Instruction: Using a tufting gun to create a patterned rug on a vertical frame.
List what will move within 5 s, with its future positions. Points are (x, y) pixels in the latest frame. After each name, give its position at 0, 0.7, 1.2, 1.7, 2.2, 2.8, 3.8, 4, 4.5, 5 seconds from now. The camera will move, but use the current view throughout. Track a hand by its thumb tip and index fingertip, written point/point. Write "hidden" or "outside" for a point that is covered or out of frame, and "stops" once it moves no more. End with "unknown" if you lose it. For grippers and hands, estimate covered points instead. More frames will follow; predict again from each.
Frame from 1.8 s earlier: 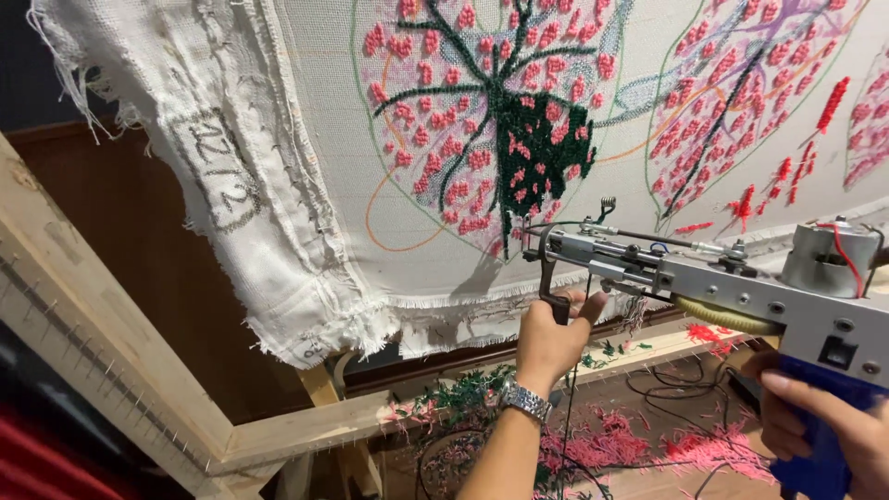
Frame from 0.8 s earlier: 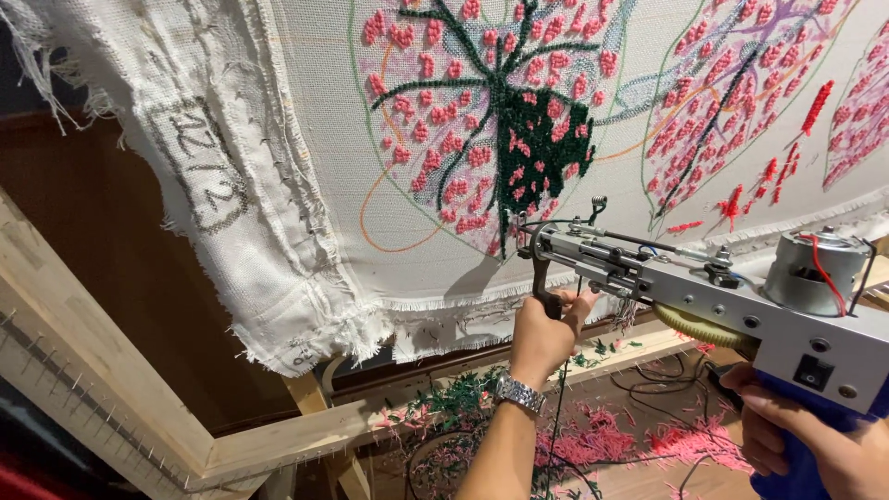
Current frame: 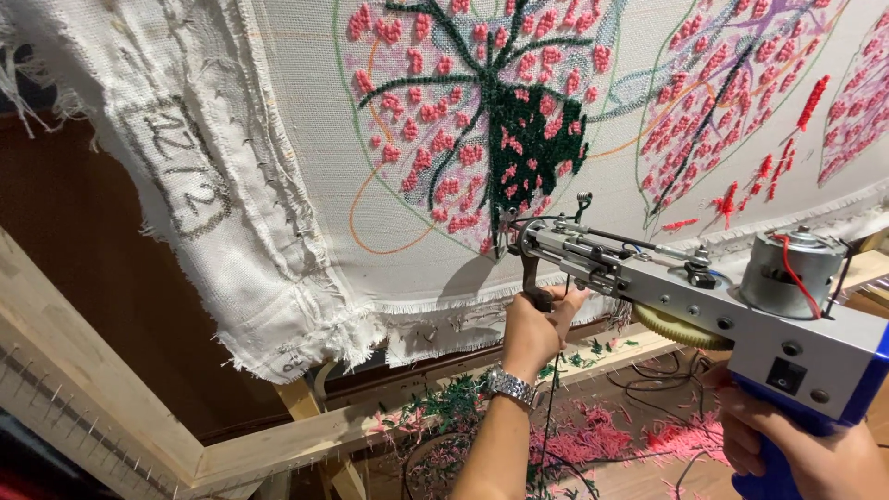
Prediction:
silver and blue tufting gun: (711, 312) (730, 317) (716, 315) (652, 301) (639, 298) (639, 296) (750, 306) (749, 315) (715, 305) (675, 293)
left hand: (584, 292)/(575, 303) (583, 294)/(575, 308) (581, 295)/(572, 306) (556, 278)/(552, 286) (546, 273)/(535, 267) (545, 265)/(528, 253) (590, 287)/(596, 299) (597, 312)/(599, 319) (587, 307)/(585, 312) (566, 279)/(563, 299)
right hand: (735, 404)/(723, 378) (756, 411)/(738, 384) (744, 409)/(726, 381) (662, 384)/(662, 365) (644, 374)/(650, 367) (646, 364)/(658, 371) (766, 395)/(751, 373) (768, 402)/(752, 376) (738, 394)/(725, 368) (691, 373)/(686, 358)

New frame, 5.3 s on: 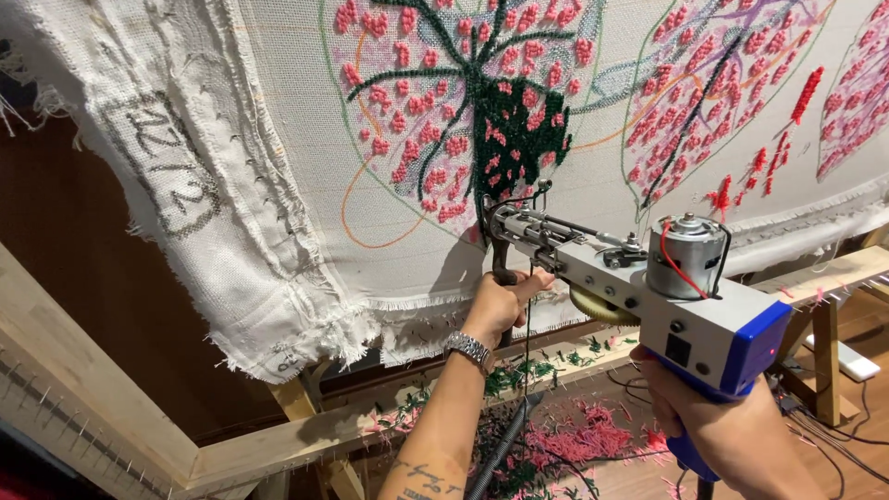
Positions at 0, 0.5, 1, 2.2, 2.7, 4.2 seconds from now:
silver and blue tufting gun: (638, 296) (638, 286) (647, 278) (714, 310) (669, 292) (685, 308)
left hand: (549, 274)/(544, 293) (547, 265)/(545, 275) (544, 257)/(544, 262) (566, 325)/(576, 330) (560, 302)/(555, 305) (564, 282)/(565, 287)
right hand: (643, 359)/(650, 365) (648, 357)/(649, 353) (659, 352)/(658, 342) (742, 401)/(724, 375) (688, 379)/(683, 364) (702, 397)/(688, 365)

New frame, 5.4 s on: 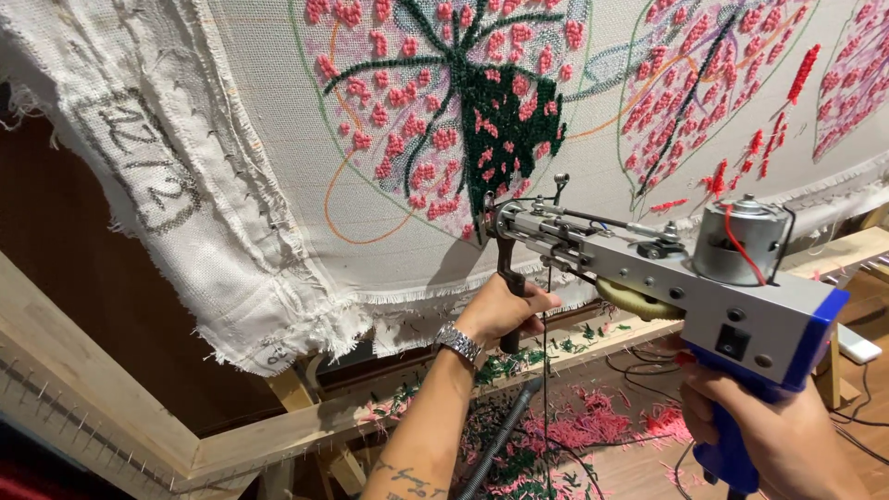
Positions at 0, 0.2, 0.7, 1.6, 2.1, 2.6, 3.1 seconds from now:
silver and blue tufting gun: (674, 286) (647, 280) (624, 287) (725, 275) (804, 251) (823, 250) (815, 255)
left hand: (559, 301)/(548, 312) (557, 288)/(545, 294) (543, 267)/(539, 265) (577, 282)/(589, 277) (517, 235)/(497, 221) (484, 207)/(479, 201) (490, 218)/(481, 208)
right hand: (693, 374)/(684, 355) (664, 370)/(659, 350) (626, 369)/(623, 352) (756, 373)/(735, 346) (832, 369)/(778, 340) (835, 363)/(789, 348) (828, 369)/(778, 347)

